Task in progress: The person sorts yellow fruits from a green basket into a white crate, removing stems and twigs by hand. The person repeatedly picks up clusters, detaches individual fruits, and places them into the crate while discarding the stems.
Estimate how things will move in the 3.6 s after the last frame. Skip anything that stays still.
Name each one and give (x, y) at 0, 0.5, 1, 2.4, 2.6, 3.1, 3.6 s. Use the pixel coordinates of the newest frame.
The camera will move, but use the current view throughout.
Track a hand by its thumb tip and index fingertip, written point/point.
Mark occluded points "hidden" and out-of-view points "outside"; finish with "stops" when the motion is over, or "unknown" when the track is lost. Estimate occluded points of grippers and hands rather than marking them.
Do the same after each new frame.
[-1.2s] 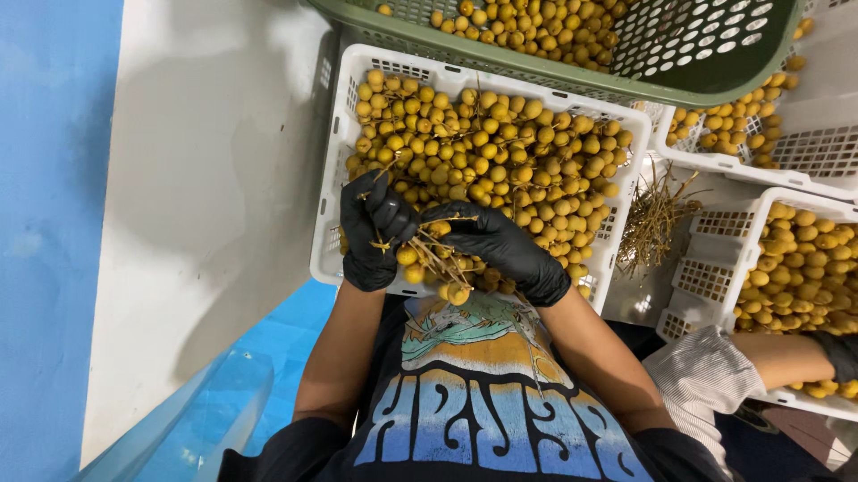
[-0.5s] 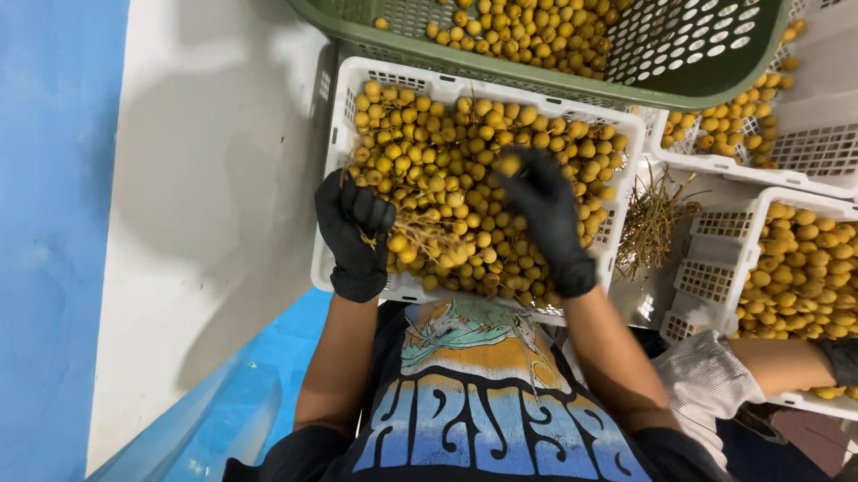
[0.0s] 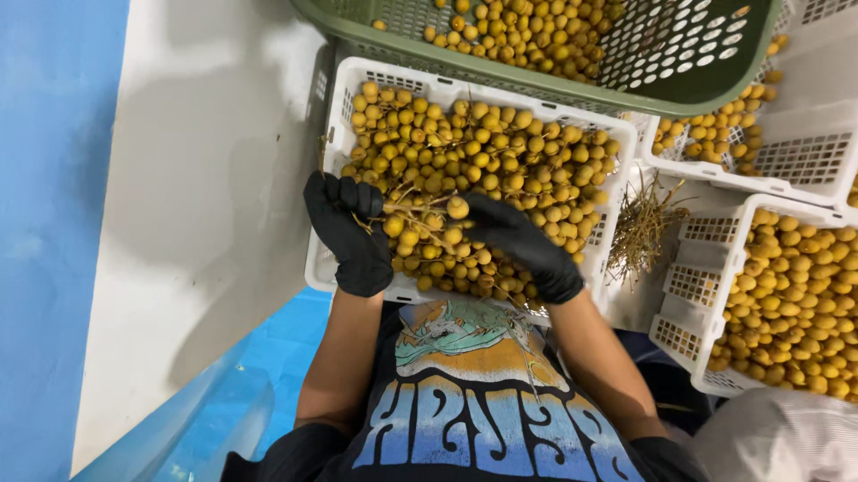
longan cluster on a branching stem: (413, 220) (414, 221) (419, 222) (415, 222) (420, 224) (412, 229) (391, 221)
yellow longan fruit: (457, 208) (462, 214) (462, 214) (459, 215) (465, 217) (452, 220) (521, 176)
left hand: (315, 174)/(331, 203) (318, 178)/(335, 207) (327, 185)/(344, 216) (315, 179)/(333, 214) (328, 178)/(343, 212) (330, 196)/(347, 223) (282, 179)/(303, 212)
right hand: (469, 231)/(456, 198) (447, 235)/(440, 224) (441, 233)/(439, 217) (474, 234)/(465, 202) (464, 232)/(461, 206) (458, 211)/(458, 207) (541, 172)/(529, 174)

